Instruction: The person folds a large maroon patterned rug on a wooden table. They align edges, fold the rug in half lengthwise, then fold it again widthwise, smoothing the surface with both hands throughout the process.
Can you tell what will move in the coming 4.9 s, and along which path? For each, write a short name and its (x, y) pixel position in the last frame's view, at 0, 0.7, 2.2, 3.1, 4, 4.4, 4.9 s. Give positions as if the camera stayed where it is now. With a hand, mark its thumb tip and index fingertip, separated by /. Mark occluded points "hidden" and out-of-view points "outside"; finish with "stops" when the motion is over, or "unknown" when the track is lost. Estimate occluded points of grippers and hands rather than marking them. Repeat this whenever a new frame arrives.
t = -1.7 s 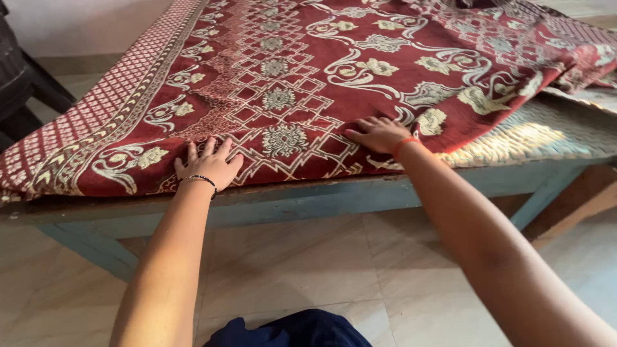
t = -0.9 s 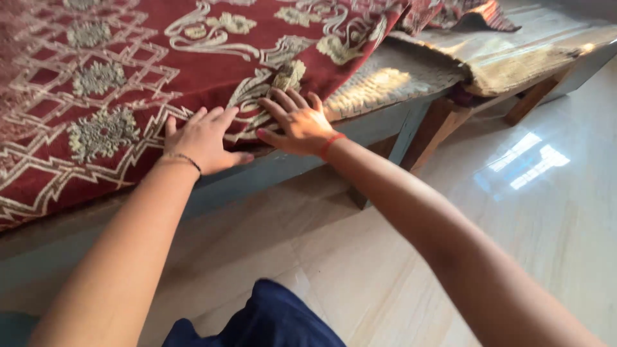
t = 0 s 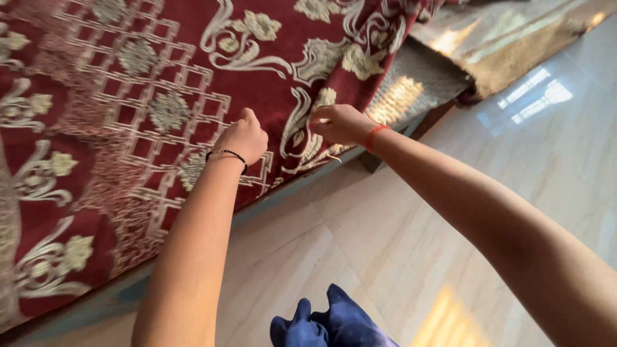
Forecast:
maroon patterned rug: (193, 87) (193, 87) (193, 87) (193, 87) (314, 99) (334, 92) (339, 98)
left hand: (253, 131)/(240, 115) (87, 236)/(79, 228) (215, 71)/(219, 66) (300, 99)/(307, 98) (345, 116)/(354, 113) (352, 118)/(360, 116) (349, 121)/(351, 124)
right hand: (311, 127)/(312, 122) (274, 94)/(270, 89) (320, 109)/(333, 115) (354, 178)/(365, 180) (376, 134)/(384, 123) (385, 153)/(399, 149) (390, 148)/(418, 146)

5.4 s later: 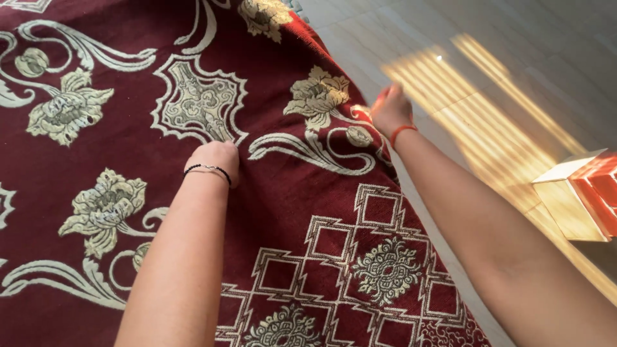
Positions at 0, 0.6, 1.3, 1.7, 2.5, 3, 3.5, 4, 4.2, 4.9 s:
maroon patterned rug: (193, 145) (196, 139) (186, 162) (181, 159) (188, 158) (187, 156) (181, 160) (161, 169) outside outside
left hand: (224, 171)/(225, 155) (228, 171)/(228, 159) (232, 166)/(233, 158) (235, 172)/(235, 159) (229, 172)/(224, 147) (260, 184)/(248, 150) (262, 188)/(251, 164) (262, 211)/(255, 193) (256, 217)/(250, 206) (161, 293)/(137, 268)
right hand: (378, 95)/(382, 94) (364, 104)/(364, 99) (379, 98)/(379, 102) (356, 107)/(367, 98) (315, 134)/(353, 103) (341, 124)/(333, 122) (351, 146)/(360, 144) (369, 171)/(382, 162) (375, 160)/(383, 142) (435, 206)/(415, 195)

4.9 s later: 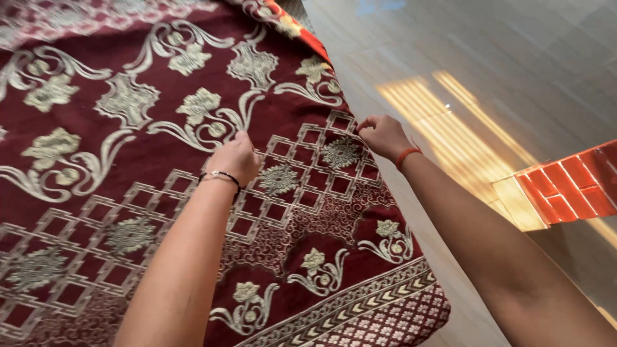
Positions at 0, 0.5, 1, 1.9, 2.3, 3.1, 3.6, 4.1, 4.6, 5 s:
maroon patterned rug: (164, 130) (164, 130) (164, 130) (208, 122) (228, 121) (225, 110) (218, 113) (221, 105) (219, 105) (216, 110)
left hand: (251, 154)/(240, 147) (213, 150)/(211, 144) (198, 156)/(191, 146) (232, 118)/(233, 107) (225, 124)/(238, 98) (238, 153)/(245, 104) (243, 156)/(250, 109) (257, 152)/(259, 107) (255, 129)/(248, 102) (169, 112)/(131, 111)
right hand: (364, 134)/(359, 134) (353, 158)/(353, 157) (337, 143)/(339, 141) (304, 137)/(300, 115) (336, 91)/(343, 82) (298, 92)/(305, 71) (270, 109)/(265, 88) (298, 111)/(300, 69) (302, 126)/(293, 82) (301, 128)/(293, 83)

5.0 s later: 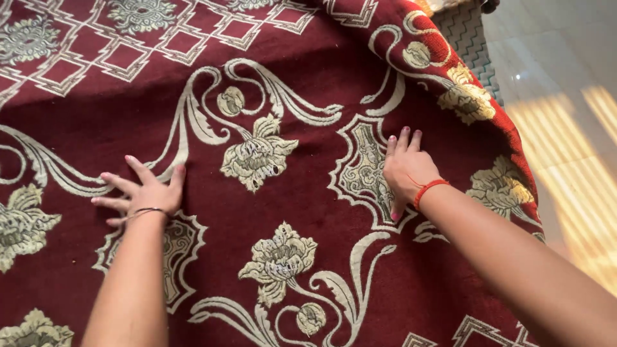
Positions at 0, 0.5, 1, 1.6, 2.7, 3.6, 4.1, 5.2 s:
maroon patterned rug: (260, 183) (266, 183) (252, 161) (230, 139) (230, 139) (230, 139) (228, 177) (240, 127)
left hand: (184, 159)/(126, 151) (363, 163)/(353, 114) (255, 194)/(220, 108) (257, 194)/(223, 111) (228, 208)/(210, 141) (185, 204)/(180, 194) (247, 126)/(246, 117) (313, 54)/(312, 41)
right hand: (398, 220)/(396, 133) (403, 224)/(399, 135) (402, 219)/(403, 133) (410, 210)/(406, 127) (398, 229)/(394, 139) (388, 237)/(391, 144) (455, 45)/(454, 46) (522, 86)/(516, 73)

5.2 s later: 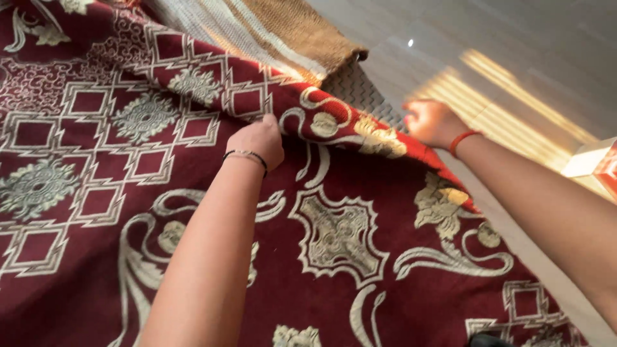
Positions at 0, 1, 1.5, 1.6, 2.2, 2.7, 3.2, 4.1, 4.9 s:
maroon patterned rug: (231, 207) (235, 218) (236, 217) (236, 220) (245, 223) (246, 225) (236, 222) (238, 210) (231, 206)
left hand: (268, 144)/(264, 134) (266, 163)/(265, 152) (269, 163)/(268, 153) (270, 160)/(270, 151) (267, 152)/(267, 143) (271, 158)/(271, 151) (276, 166)/(277, 154) (280, 168)/(283, 161) (286, 167)/(291, 160)
right hand: (405, 123)/(401, 113) (358, 137)/(350, 129) (367, 134)/(358, 135) (365, 152)/(353, 146) (392, 116)/(392, 122) (416, 109)/(421, 97) (369, 157)/(379, 141) (379, 164)/(399, 159) (377, 180)/(375, 183)

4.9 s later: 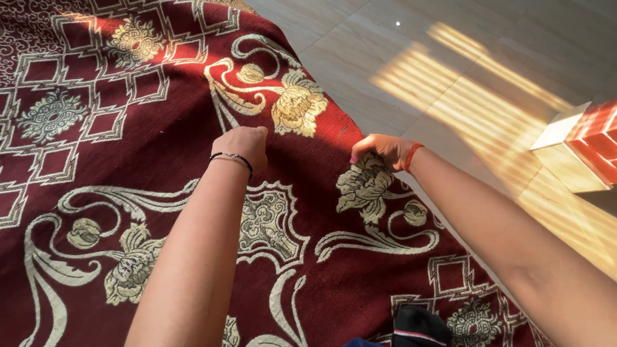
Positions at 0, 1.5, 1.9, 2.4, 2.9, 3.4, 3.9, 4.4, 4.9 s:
maroon patterned rug: (217, 193) (158, 192) (158, 192) (158, 192) (158, 192) (172, 181) (177, 186) (174, 199) (180, 201)
left hand: (253, 150)/(260, 143) (143, 144)/(138, 134) (100, 155)/(90, 146) (76, 154)/(67, 146) (151, 119)/(150, 106) (161, 116)/(158, 109) (172, 124)/(168, 116) (181, 129)/(179, 123) (186, 129)/(185, 123)
right hand: (355, 158)/(356, 161) (284, 102)/(285, 100) (232, 117)/(238, 117) (230, 98)/(232, 95) (298, 42)/(293, 41) (304, 71)/(303, 50) (293, 49)/(286, 54) (276, 94)/(267, 89) (280, 74)/(281, 73)

